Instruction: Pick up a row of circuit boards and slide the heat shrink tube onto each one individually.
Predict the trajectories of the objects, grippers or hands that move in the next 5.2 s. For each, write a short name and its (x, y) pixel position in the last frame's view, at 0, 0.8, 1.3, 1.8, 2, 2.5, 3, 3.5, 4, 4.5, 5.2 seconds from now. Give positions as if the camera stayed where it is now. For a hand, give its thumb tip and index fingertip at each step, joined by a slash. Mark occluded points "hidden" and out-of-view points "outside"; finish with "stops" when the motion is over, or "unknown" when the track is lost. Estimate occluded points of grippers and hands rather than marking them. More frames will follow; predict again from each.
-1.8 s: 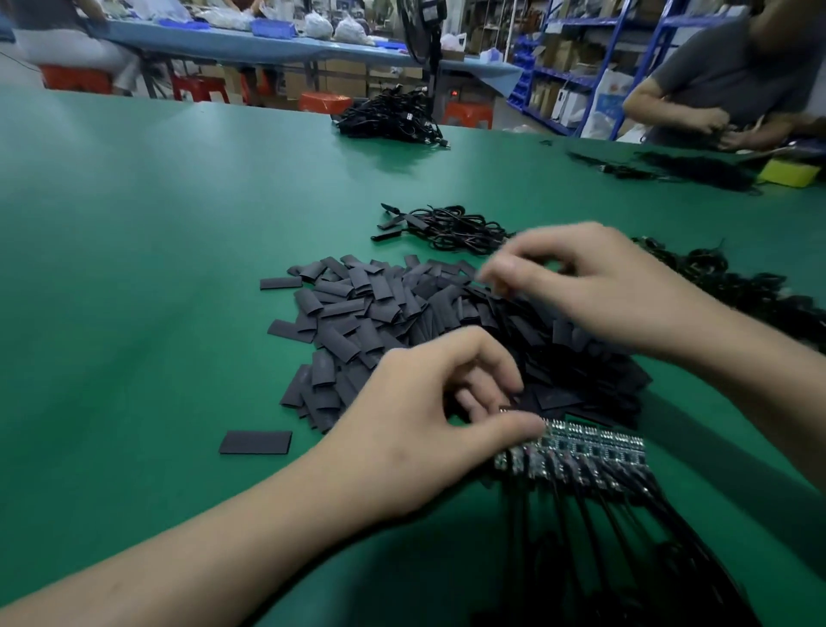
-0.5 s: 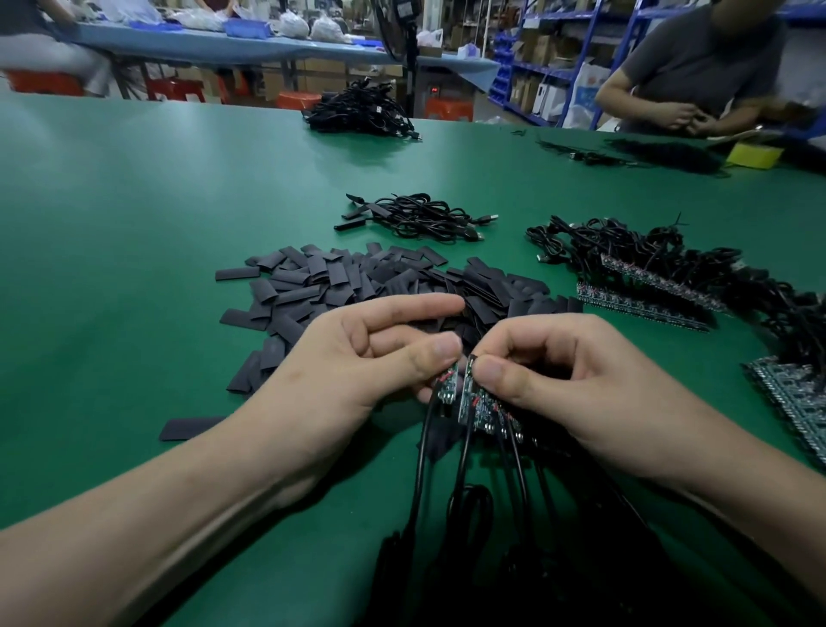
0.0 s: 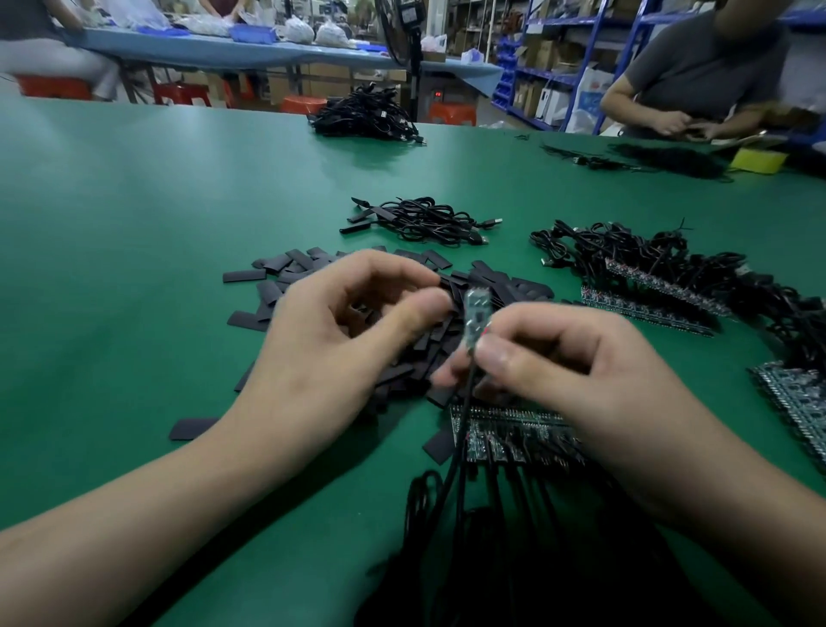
small green circuit board with black cable: (476, 318) (486, 334) (480, 342) (497, 326) (489, 345) (480, 366) (483, 366) (481, 370) (483, 373) (477, 382) (469, 358)
flat black heat shrink tube: hidden hidden (444, 354) (441, 343) (447, 349) (449, 371) (450, 369) (448, 373) (450, 374) (452, 382) (437, 362)
left hand: (439, 302)/(437, 289) (408, 371)/(420, 341) (460, 370)/(454, 319) (453, 362)/(447, 291) (451, 366)/(452, 301) (468, 375)/(486, 329) (450, 374)/(479, 335) (462, 385)/(471, 337) (471, 387)/(482, 332) (476, 381)/(482, 339) (458, 376)/(458, 310)
right hand: (473, 356)/(457, 384) (502, 339)/(505, 372) (481, 350)/(478, 372) (508, 312)/(511, 367) (502, 326)/(499, 370) (491, 350)/(503, 390) (493, 339)/(485, 384) (490, 347)/(489, 391) (490, 351)/(482, 394) (481, 360)/(474, 393) (496, 361)/(495, 356)

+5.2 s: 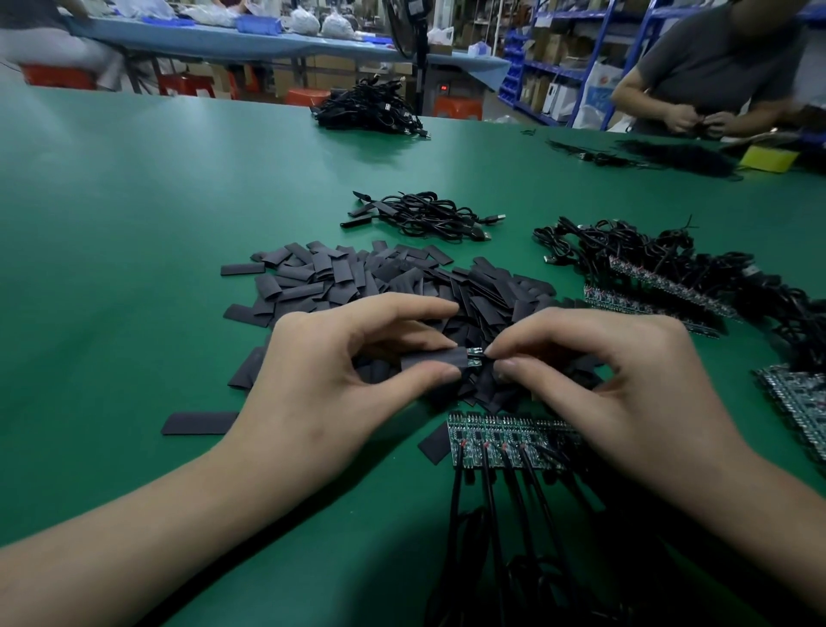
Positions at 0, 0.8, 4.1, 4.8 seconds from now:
small green circuit board with black cable: (467, 357) (468, 353) (473, 339) (461, 349)
flat black heat shrink tube: (434, 361) (439, 352) (469, 332) (456, 342)
left hand: (455, 375)/(456, 307) (456, 364)/(454, 304) (485, 381)/(451, 287) (455, 373)/(451, 309)
right hand: (494, 360)/(494, 355) (510, 353)/(494, 348) (494, 375)/(485, 361) (479, 387)/(475, 389)

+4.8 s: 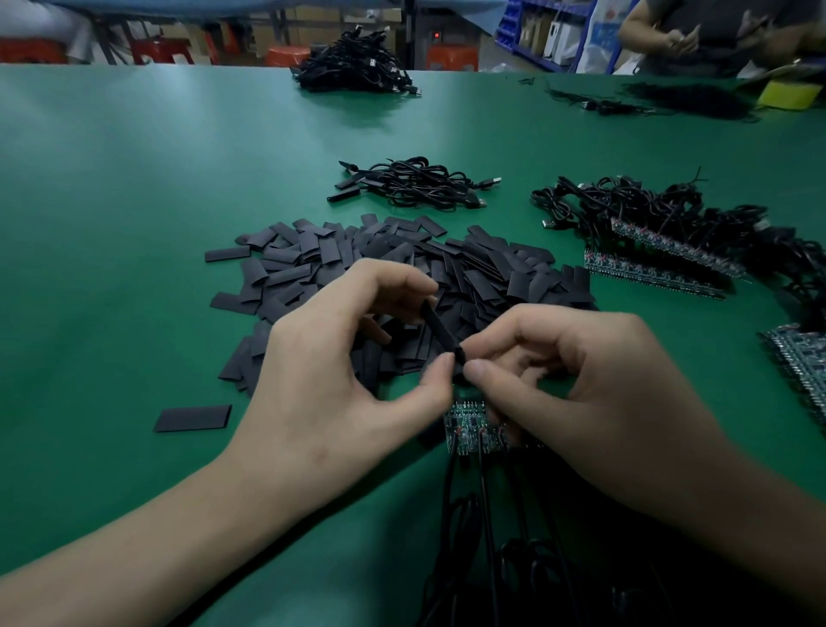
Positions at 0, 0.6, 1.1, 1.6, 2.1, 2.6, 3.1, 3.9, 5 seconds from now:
row of green circuit boards with black cables: (490, 430) (490, 430) (490, 430) (498, 419) (498, 414) (483, 405) (477, 400) (517, 432) (498, 446)
small green circuit board with black cable: (447, 336) (444, 326) (438, 278) (373, 131) (332, 165) hidden hidden hidden hidden
small green circuit board with black cable: (454, 429) (454, 429) (454, 429) (450, 423) (456, 416) (435, 390) (449, 371) (639, 154) (485, 312)
flat black heat shrink tube: (441, 330) (440, 321) (430, 281) (372, 131) (329, 163) hidden hidden hidden hidden
left hand: (444, 358)/(437, 292) (470, 346)/(429, 276) (438, 309)/(402, 252) (523, 444)/(463, 389) (508, 450)/(463, 386) (464, 380)/(449, 326) (458, 360)/(441, 307) (463, 391)/(451, 386) (473, 376)/(459, 329)
right hand: (470, 372)/(466, 374) (468, 371)/(463, 370) (517, 301)/(512, 324) (419, 121)/(417, 136) (393, 172)/(390, 176) (445, 366)/(461, 378) (467, 361)/(457, 363) (665, 176)/(623, 206) (472, 346)/(472, 376)

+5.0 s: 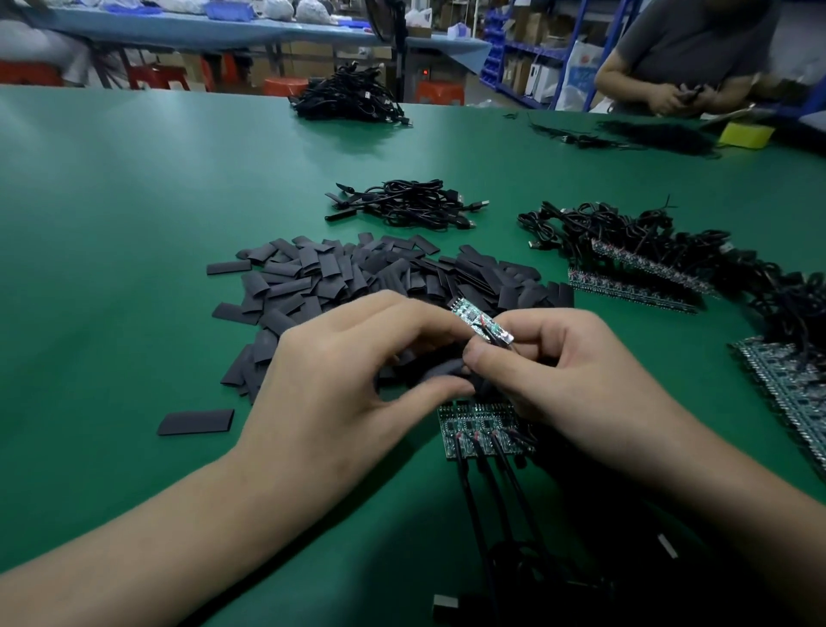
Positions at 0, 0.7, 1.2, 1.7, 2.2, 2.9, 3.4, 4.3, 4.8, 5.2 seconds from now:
small green circuit board with black cable: (479, 321) (469, 351) (475, 369) (485, 377) (464, 351) (457, 353) (452, 347) (448, 322) (447, 325) (452, 332)
flat black heat shrink tube: (445, 370) (423, 344) (435, 363) (454, 380) (431, 349) (435, 351) (434, 345) (444, 316) (443, 319) (450, 326)
left hand: (470, 376)/(457, 332) (451, 355)/(439, 307) (457, 376)/(447, 336) (468, 387)/(467, 350) (456, 365)/(455, 312) (462, 365)/(462, 311) (460, 359)/(460, 310) (462, 344)/(433, 274) (452, 360)/(431, 276) (453, 366)/(438, 288)
right hand: (468, 350)/(468, 379) (484, 349)/(518, 415) (490, 362)/(535, 421) (484, 362)/(499, 426) (486, 359)/(483, 359) (481, 360)/(479, 361) (477, 355)/(473, 345) (476, 354)/(469, 357) (485, 352)/(480, 358) (475, 362)/(466, 360)

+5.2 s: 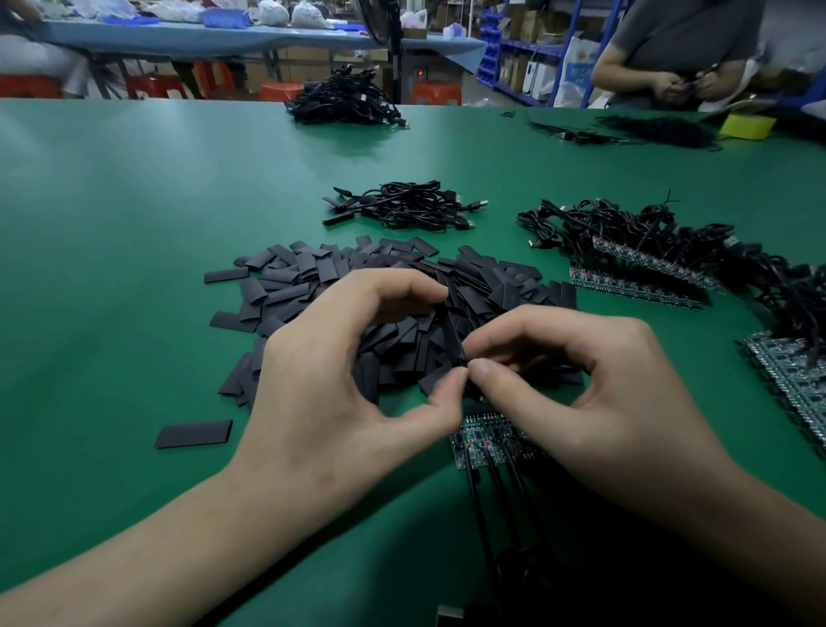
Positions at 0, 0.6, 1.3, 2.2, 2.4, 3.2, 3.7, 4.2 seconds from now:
row of green circuit boards with black cables: (497, 440) (497, 440) (497, 440) (497, 440) (497, 440) (492, 425) (501, 393) (484, 364)
small green circuit board with black cable: (452, 336) (454, 336) (453, 344) (436, 322) (425, 308) (338, 186) hidden hidden
small green circuit board with black cable: (461, 443) (461, 443) (461, 443) (461, 443) (461, 443) (447, 433) (454, 390) (438, 365)
flat black heat shrink tube: (449, 331) (452, 331) (452, 340) (433, 316) (420, 302) (337, 186) hidden hidden
left hand: (453, 371)/(436, 292) (458, 363)/(447, 296) (453, 369)/(446, 308) (446, 356)/(426, 283) (436, 342)/(405, 261) (522, 465)/(462, 414) (492, 416)/(461, 379) (456, 370)/(448, 342)
right hand: (476, 367)/(466, 365) (469, 376)/(466, 362) (466, 377)/(468, 371) (461, 412)/(449, 338) (465, 396)/(474, 347) (367, 182)/(362, 162) (392, 236)/(388, 245) (452, 364)/(453, 374)

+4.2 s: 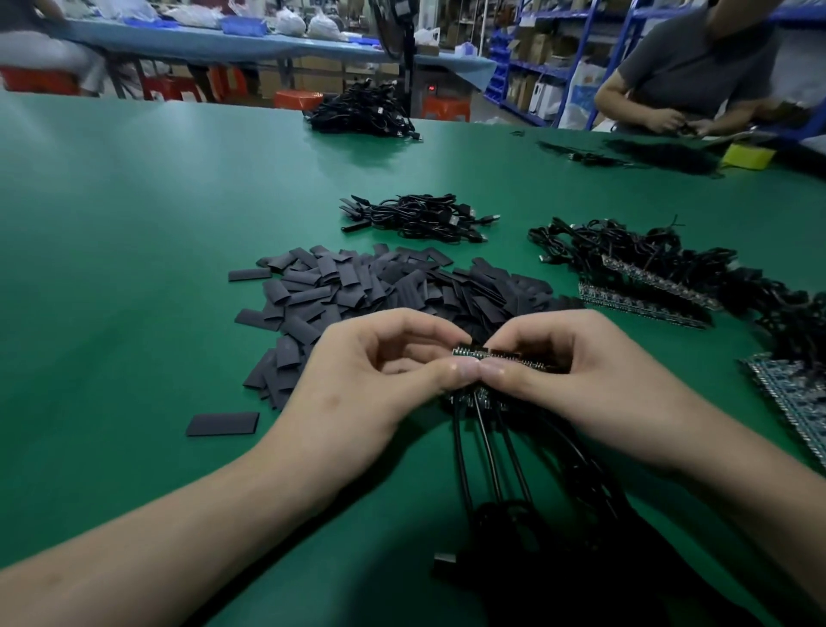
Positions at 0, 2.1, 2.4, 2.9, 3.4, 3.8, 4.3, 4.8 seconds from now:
row of green circuit boards with black cables: (506, 368) (519, 404) stops
small green circuit board with black cable: (463, 367) (557, 247) (491, 321) (493, 312) (496, 332) (497, 338) (504, 349) (494, 374)
flat black heat shrink tube: hidden (455, 384) (455, 375) (470, 362) (455, 338) (454, 335) (463, 357) (473, 375)
left hand: (482, 373)/(472, 346) (480, 401)/(464, 373) (457, 378)/(447, 370) (482, 377)/(473, 341) (459, 349)/(461, 320) (457, 346)/(458, 319) (468, 373)/(465, 338) (479, 391)/(478, 359)
right hand: (473, 368)/(473, 378) (576, 260)/(575, 310) (508, 329)/(502, 360) (487, 354)/(473, 363) (518, 325)/(520, 363) (528, 328)/(517, 374) (528, 327)/(518, 375) (501, 355)/(498, 394)

